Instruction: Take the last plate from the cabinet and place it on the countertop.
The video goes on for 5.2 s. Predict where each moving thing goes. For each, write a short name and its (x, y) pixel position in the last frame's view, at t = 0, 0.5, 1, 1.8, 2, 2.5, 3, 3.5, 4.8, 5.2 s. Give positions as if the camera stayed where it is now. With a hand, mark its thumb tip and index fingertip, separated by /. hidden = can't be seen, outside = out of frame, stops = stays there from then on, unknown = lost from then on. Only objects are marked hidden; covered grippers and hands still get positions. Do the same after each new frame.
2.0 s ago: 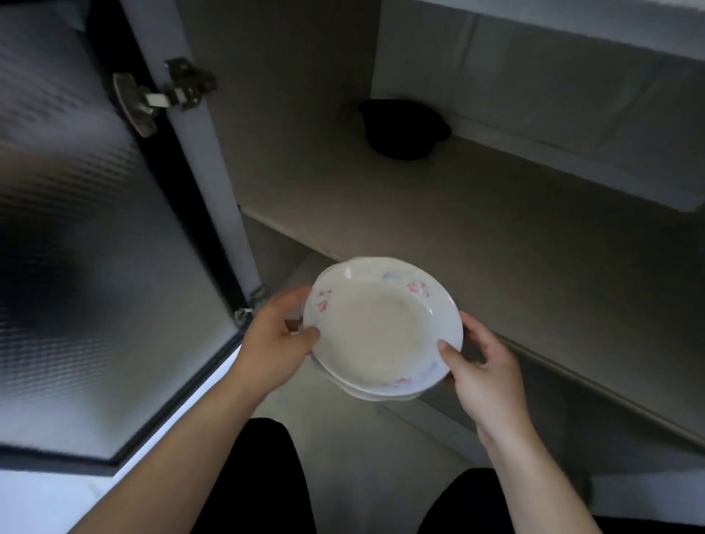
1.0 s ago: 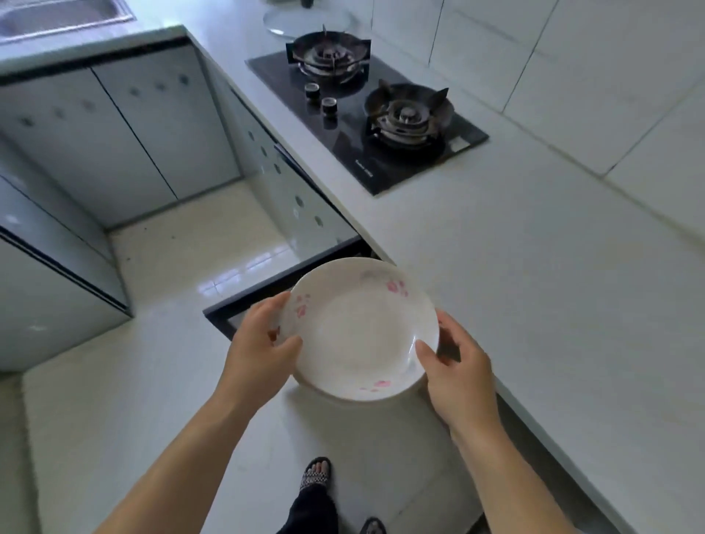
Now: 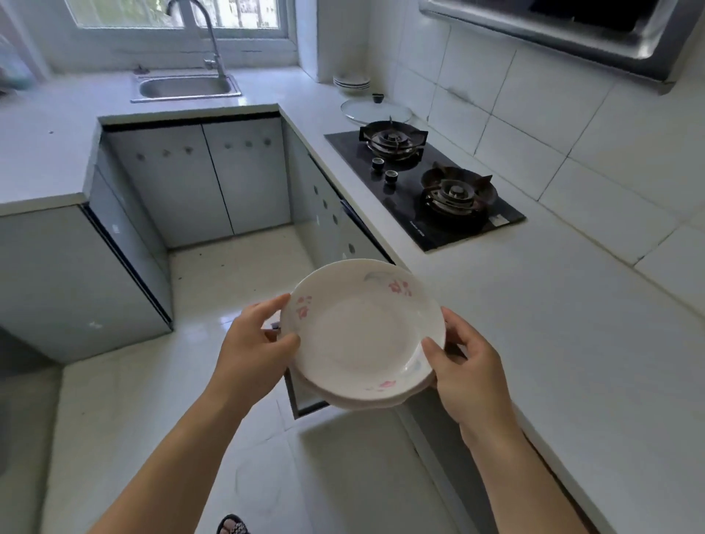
white floral plates, stacked together: (362, 333) (44, 269) (71, 189) (158, 81) (160, 57) (195, 36) (266, 24) (301, 19) (335, 32) (337, 34)
left hand: (291, 342)/(299, 296) outside (37, 213)/(32, 189) (145, 112)/(147, 94) (150, 87)/(154, 75) (192, 70)/(197, 59) (260, 56)/(266, 48) (296, 51)/(304, 45) (330, 64)/(337, 63) (332, 65)/(338, 63)
right hand: (422, 339)/(434, 302) (145, 268)/(155, 238) (146, 204)/(154, 186) (205, 111)/(209, 101) (206, 89)/(209, 78) (234, 74)/(241, 65) (295, 64)/(299, 55) (324, 65)/(329, 58) (353, 76)/(359, 73) (354, 75)/(361, 73)

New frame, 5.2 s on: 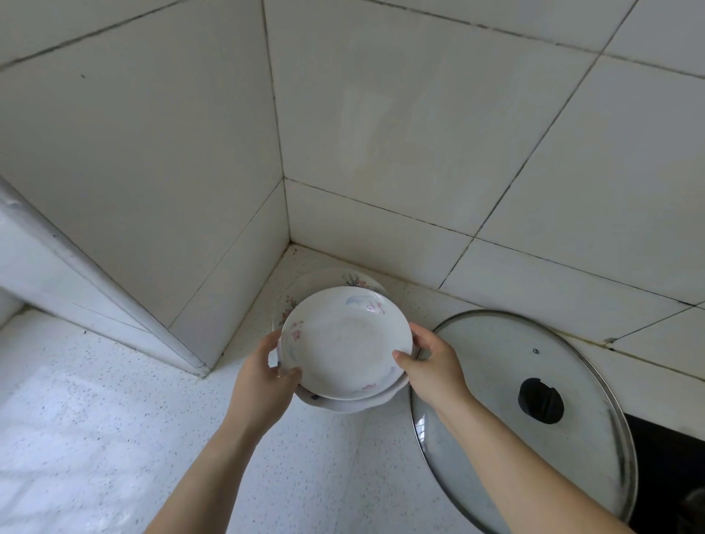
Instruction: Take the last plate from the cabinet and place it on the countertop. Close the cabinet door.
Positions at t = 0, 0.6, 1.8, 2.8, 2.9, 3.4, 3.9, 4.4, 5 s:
white floral plates, stacked together: (345, 347) (347, 353) (327, 330) outside outside hidden hidden hidden hidden
left hand: (296, 369)/(287, 326) (344, 400)/(352, 365) (328, 403)/(334, 384) outside outside unknown
right hand: (396, 351)/(398, 323) (374, 397)/(373, 359) (371, 391)/(368, 375) outside unknown

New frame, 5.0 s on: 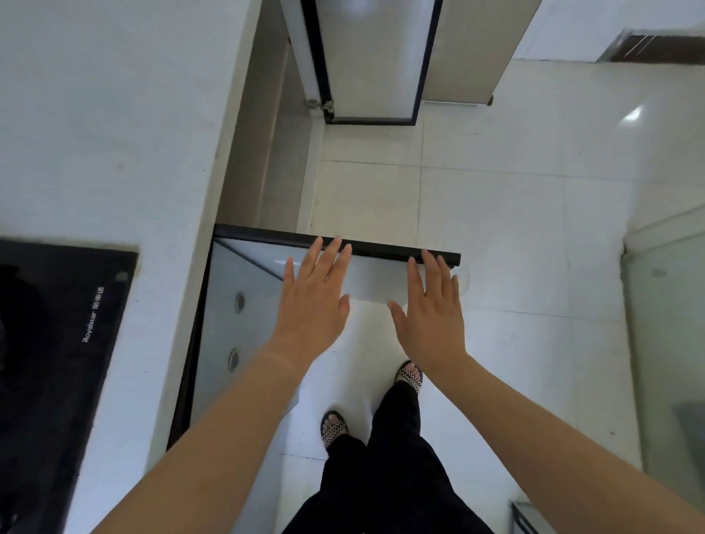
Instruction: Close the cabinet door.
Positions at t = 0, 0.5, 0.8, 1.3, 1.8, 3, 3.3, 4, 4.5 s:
black-framed gray cabinet door: (355, 264) (354, 264) (361, 246) (331, 242) (322, 218) (287, 185) (279, 190) (268, 197) (268, 197)
left hand: (347, 289)/(345, 239) (357, 281)/(352, 229) (358, 250)/(352, 200) (341, 201)/(342, 174) (303, 123)/(309, 115) (293, 111)/(256, 85) (286, 111)/(253, 85) outside outside
right hand: (394, 307)/(417, 264) (410, 290)/(423, 244) (413, 248)/(421, 207) (397, 166)/(399, 153) (363, 112)/(356, 101) (301, 65)/(274, 48) (293, 66)/(266, 46) outside outside

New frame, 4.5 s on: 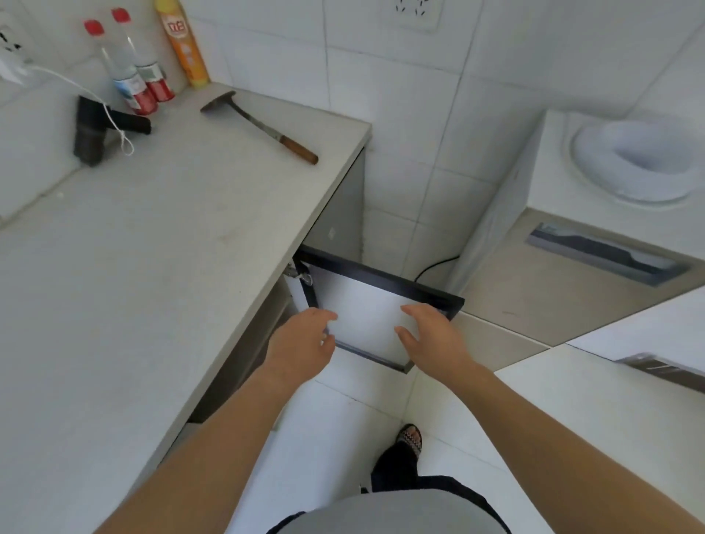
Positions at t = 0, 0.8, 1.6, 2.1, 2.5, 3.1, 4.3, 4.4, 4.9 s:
black-framed gray cabinet door: (369, 312) (370, 317) (372, 324) (346, 324) (329, 342) (304, 338) (294, 354) (291, 354) (285, 349)
left hand: (334, 330)/(337, 311) (388, 277)/(393, 266) (393, 279)/(394, 278) (404, 296)/(385, 294) (371, 332)/(351, 312) (287, 390)/(276, 363) (262, 401)/(240, 385) (264, 406)/(236, 390) (269, 414)/(224, 397)
right hand: (396, 325)/(402, 303) (437, 289)/(439, 292) (436, 296)/(437, 300) (478, 308)/(473, 304) (449, 317)/(441, 312) (329, 339)/(322, 332) (300, 342)/(275, 335) (300, 342)/(273, 334) (291, 353)/(263, 335)

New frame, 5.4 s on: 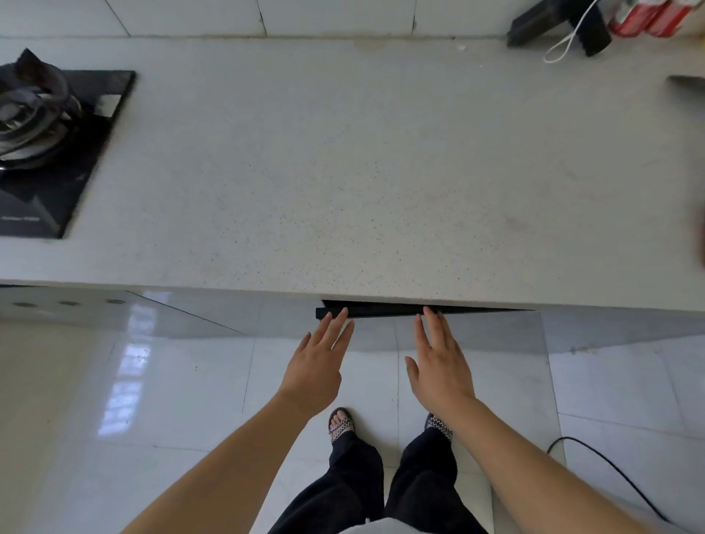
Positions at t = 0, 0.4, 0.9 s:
black-framed gray cabinet door: (419, 324) (417, 327) (429, 374)
left hand: (333, 359)/(349, 314) (327, 351)/(346, 307) (359, 360)/(363, 305)
right hand: (409, 356)/(421, 315) (406, 348)/(422, 310) (445, 373)/(462, 324)

